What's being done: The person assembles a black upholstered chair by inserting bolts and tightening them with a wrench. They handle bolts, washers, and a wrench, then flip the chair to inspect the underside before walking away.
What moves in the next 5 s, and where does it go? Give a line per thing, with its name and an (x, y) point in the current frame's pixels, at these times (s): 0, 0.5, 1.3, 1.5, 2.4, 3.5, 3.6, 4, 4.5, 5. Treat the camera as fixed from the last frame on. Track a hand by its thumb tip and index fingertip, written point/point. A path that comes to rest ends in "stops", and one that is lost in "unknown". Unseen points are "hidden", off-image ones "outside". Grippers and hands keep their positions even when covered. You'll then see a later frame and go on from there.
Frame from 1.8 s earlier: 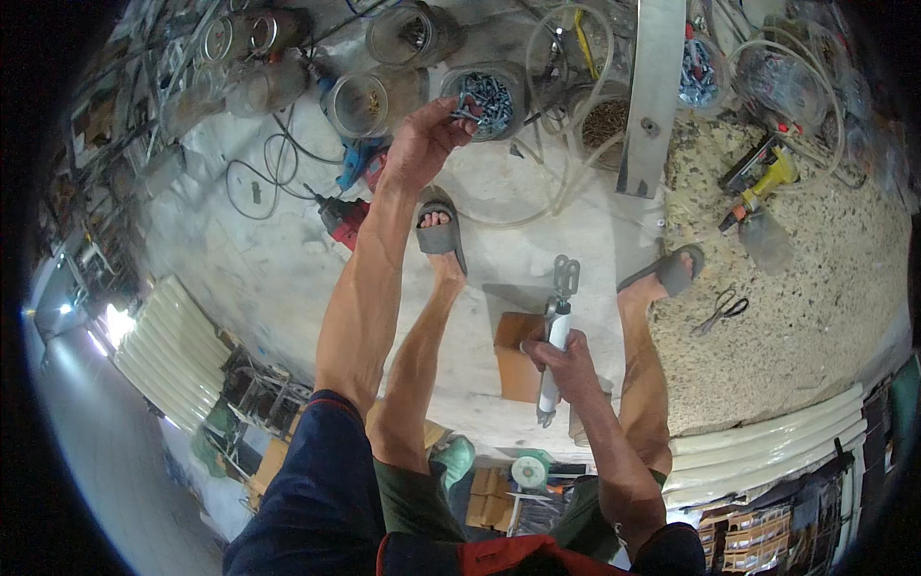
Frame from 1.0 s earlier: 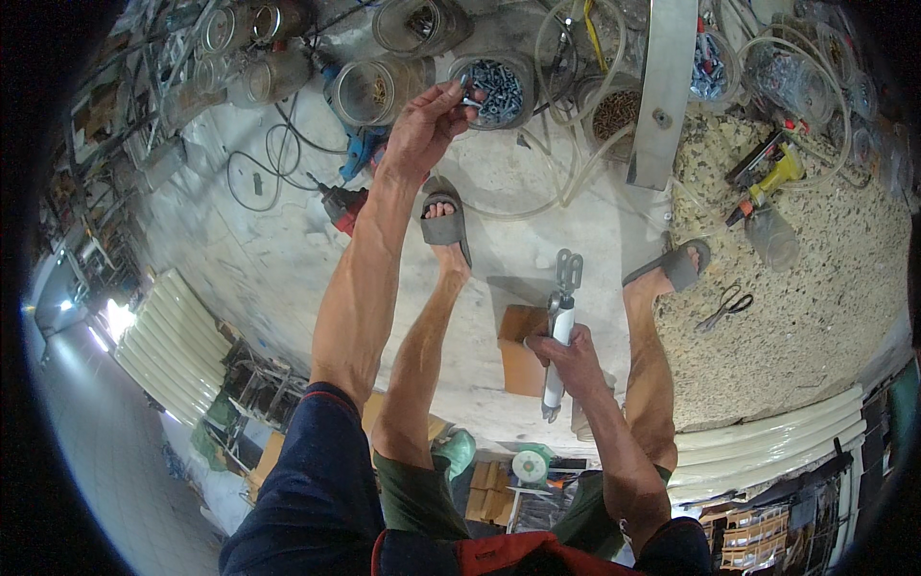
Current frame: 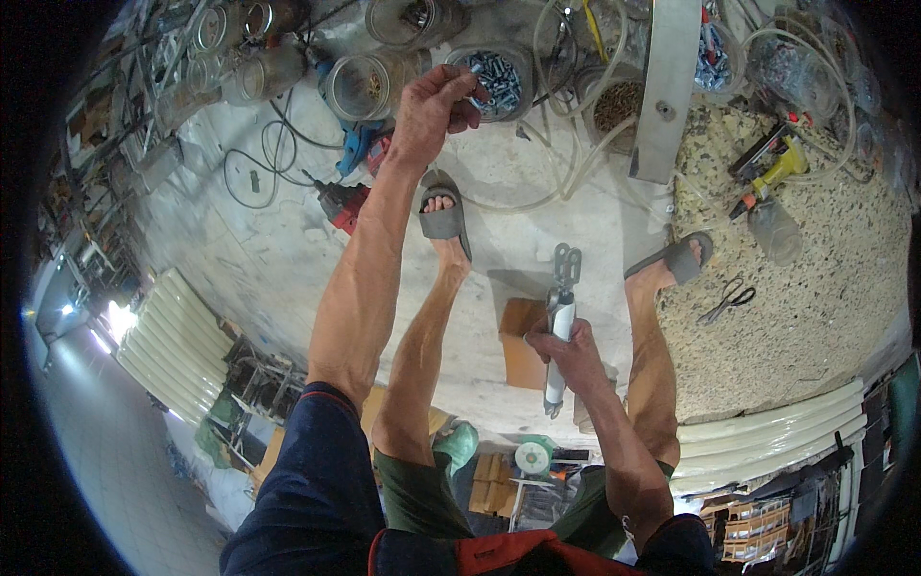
handful of small bolts, nuts and washers: (472, 98) (458, 101) hidden hidden hidden hidden hidden (455, 79) (448, 81) hidden
left hand: (472, 79)/(478, 77) (454, 71)/(473, 74) (488, 75)/(486, 72) (472, 82)/(470, 75) (508, 68)/(497, 59) (495, 78)/(497, 70) (493, 79)/(491, 75) (454, 75)/(452, 92) (437, 70)/(438, 83) (480, 183)/(480, 191)

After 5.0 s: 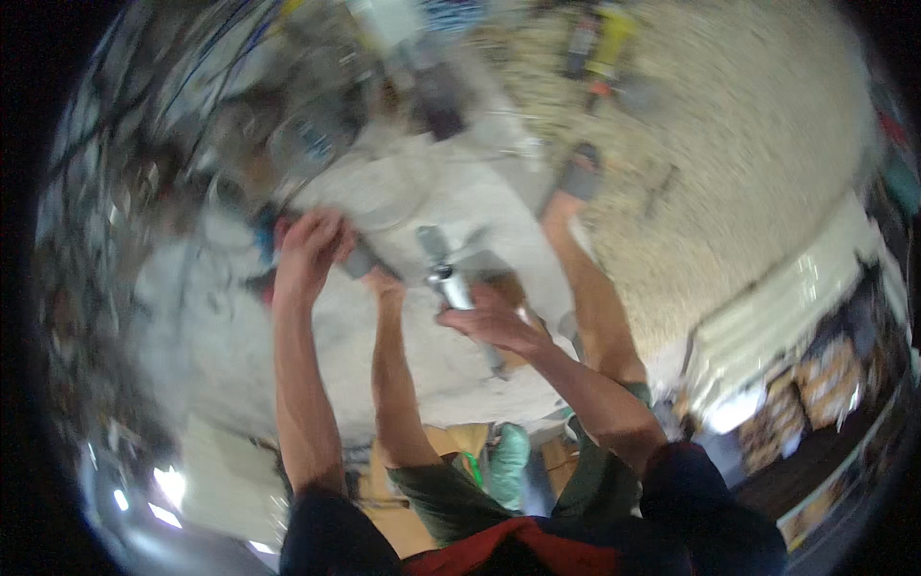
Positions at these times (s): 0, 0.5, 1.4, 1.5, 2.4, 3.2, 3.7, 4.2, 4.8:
white gas strut cylinder: (460, 298) (595, 389) (903, 367) hidden hidden (901, 306) (866, 304) stops
handful of small bolts, nuts and washers: hidden hidden hidden hidden hidden hidden (907, 277) (879, 294) (868, 298)
left hand: (332, 220)/(336, 226) (497, 358)/(491, 366) (903, 306)/(897, 308) (909, 293)/(903, 295) unknown
right hand: (442, 323)/(453, 328) (538, 378)/(529, 379) (907, 352)/(897, 336) (909, 334)/(899, 324) unknown

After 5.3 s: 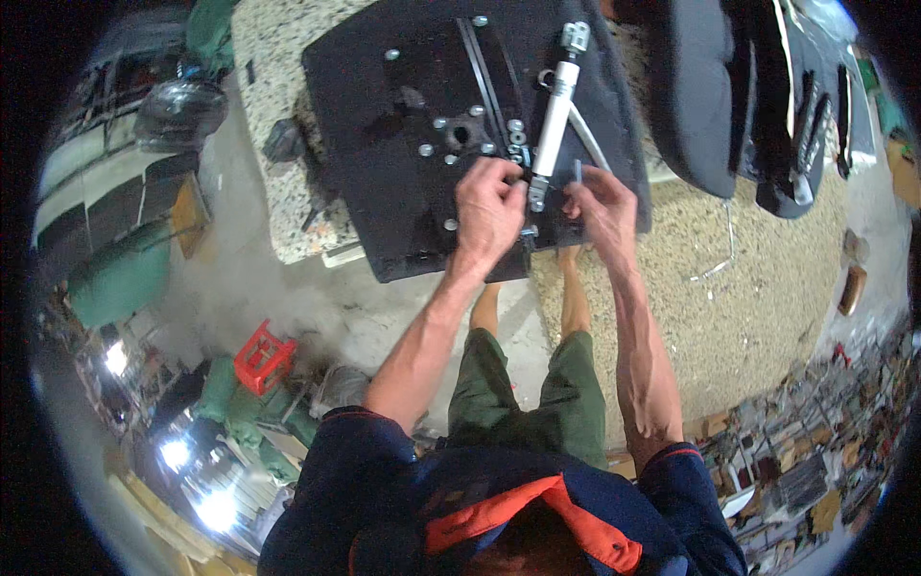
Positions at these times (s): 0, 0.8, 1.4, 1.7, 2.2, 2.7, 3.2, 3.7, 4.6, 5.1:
silver combination wrench: (583, 131) (583, 131) (583, 131) (577, 131) (618, 180) (554, 307) (555, 253) (567, 258) (530, 222) (541, 233)
left hand: (521, 186)/(518, 172) (424, 261)/(426, 259) (495, 291)/(490, 275) (511, 269)/(513, 274) (504, 265)/(506, 262) (506, 260)/(507, 251) (512, 258)/(506, 248) (508, 257)/(505, 246) (521, 260)/(516, 253) (518, 257)/(514, 250)
right hand: (572, 186)/(574, 172) (583, 211)/(596, 202) (548, 225)/(547, 220) (596, 151)/(608, 138) (616, 174)/(618, 173) (569, 258)/(566, 250) (555, 221)/(558, 213) (580, 223)/(582, 211) (552, 209)/(554, 231) (547, 210)/(548, 232)

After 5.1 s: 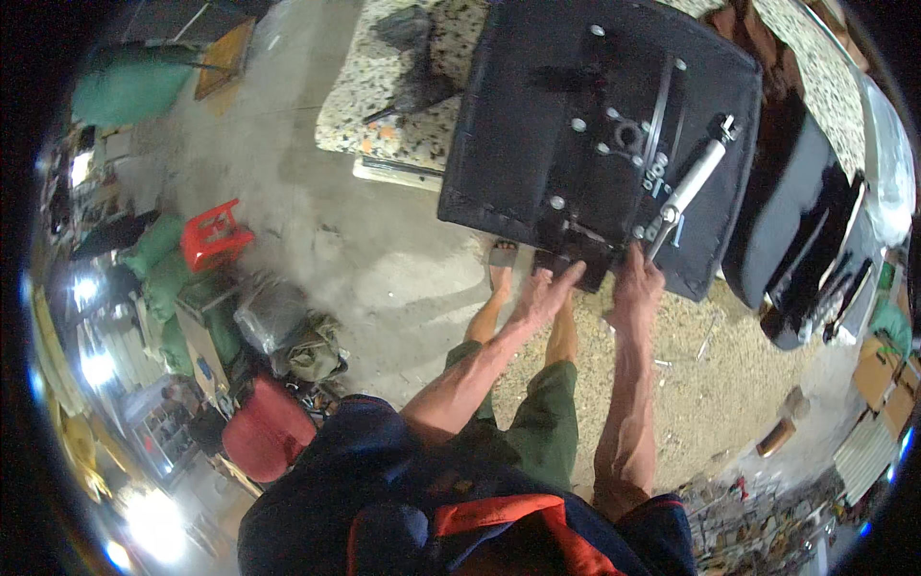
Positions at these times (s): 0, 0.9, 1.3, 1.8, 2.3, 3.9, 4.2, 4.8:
silver combination wrench: (649, 256) (668, 312) (668, 303) (680, 198) (654, 320) (634, 283) (640, 279) (641, 277)
silver hex pivot bolt: hidden (626, 245) (625, 245) (622, 246) (625, 247) (608, 254) stops
right hand: (631, 239)/(619, 259) (659, 297)/(664, 290) (656, 288)/(663, 281) (692, 155)/(691, 176) (648, 302)/(653, 298) (624, 246)/(613, 268) (628, 241)/(618, 263) (625, 243)/(617, 255)

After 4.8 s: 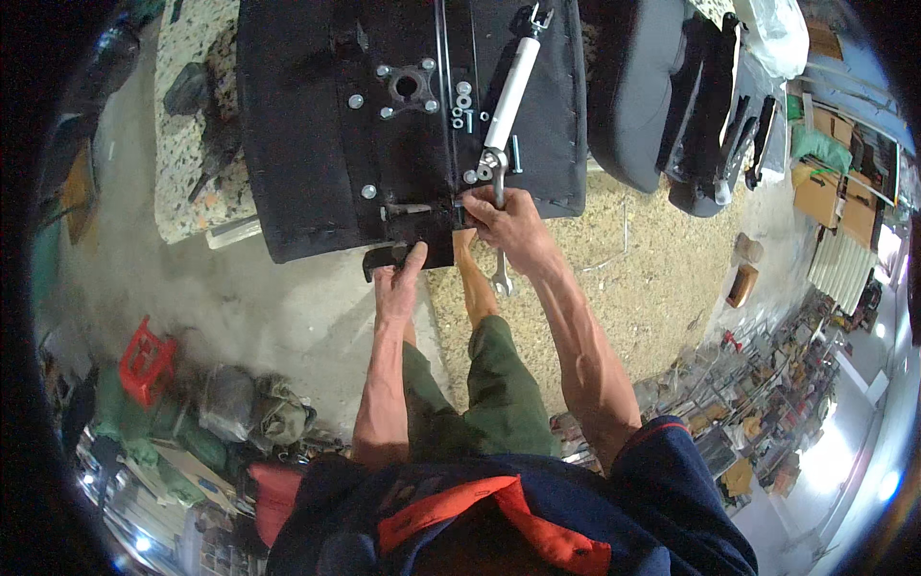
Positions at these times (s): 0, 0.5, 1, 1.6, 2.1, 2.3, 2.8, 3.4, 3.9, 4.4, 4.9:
silver combination wrench: (499, 220) (497, 220) (557, 260) (517, 279) (482, 147) (500, 101) (530, 263) (494, 105) (529, 251) (496, 94) (526, 220)
left hand: (420, 244)/(418, 241) (419, 240)/(415, 231) (428, 247)/(416, 224) (427, 235)/(413, 222) (429, 235)/(412, 217) (428, 234)/(413, 216) (432, 240)/(416, 221) (429, 234)/(411, 216) (432, 235)/(416, 219) stops
right hand: (465, 194)/(465, 209) (465, 193)/(469, 214) (554, 244)/(544, 239) (517, 270)/(513, 252) (460, 98)/(486, 118) (494, 36)/(506, 63) (516, 238)/(513, 233) (497, 46)/(503, 83) (524, 223)/(515, 224) (480, 44)/(496, 84) (509, 185)/(510, 192)

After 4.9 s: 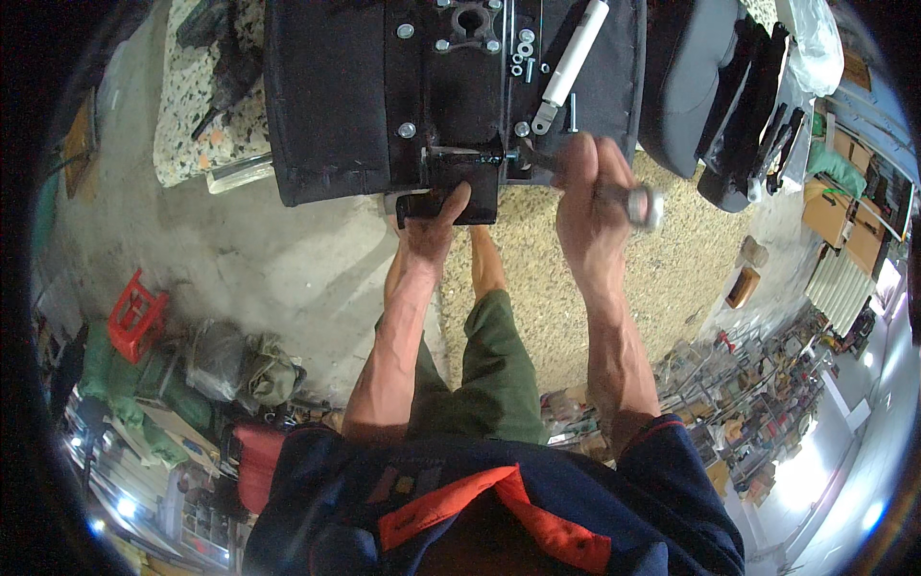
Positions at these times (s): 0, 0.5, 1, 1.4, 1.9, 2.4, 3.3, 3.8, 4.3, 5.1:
silver combination wrench: (587, 180) (626, 117) (540, 189) (536, 179) (535, 186) (539, 177) (626, 214) (567, 249) (562, 232) (546, 192)
right hand: (575, 140)/(571, 149) (592, 85)/(580, 114) (525, 147)/(511, 166) (513, 146)/(513, 170) (509, 145)/(508, 177) (509, 151)/(504, 157) (625, 188)/(604, 194) (563, 237)/(557, 221) (555, 185)/(547, 181) (524, 145)/(513, 153)

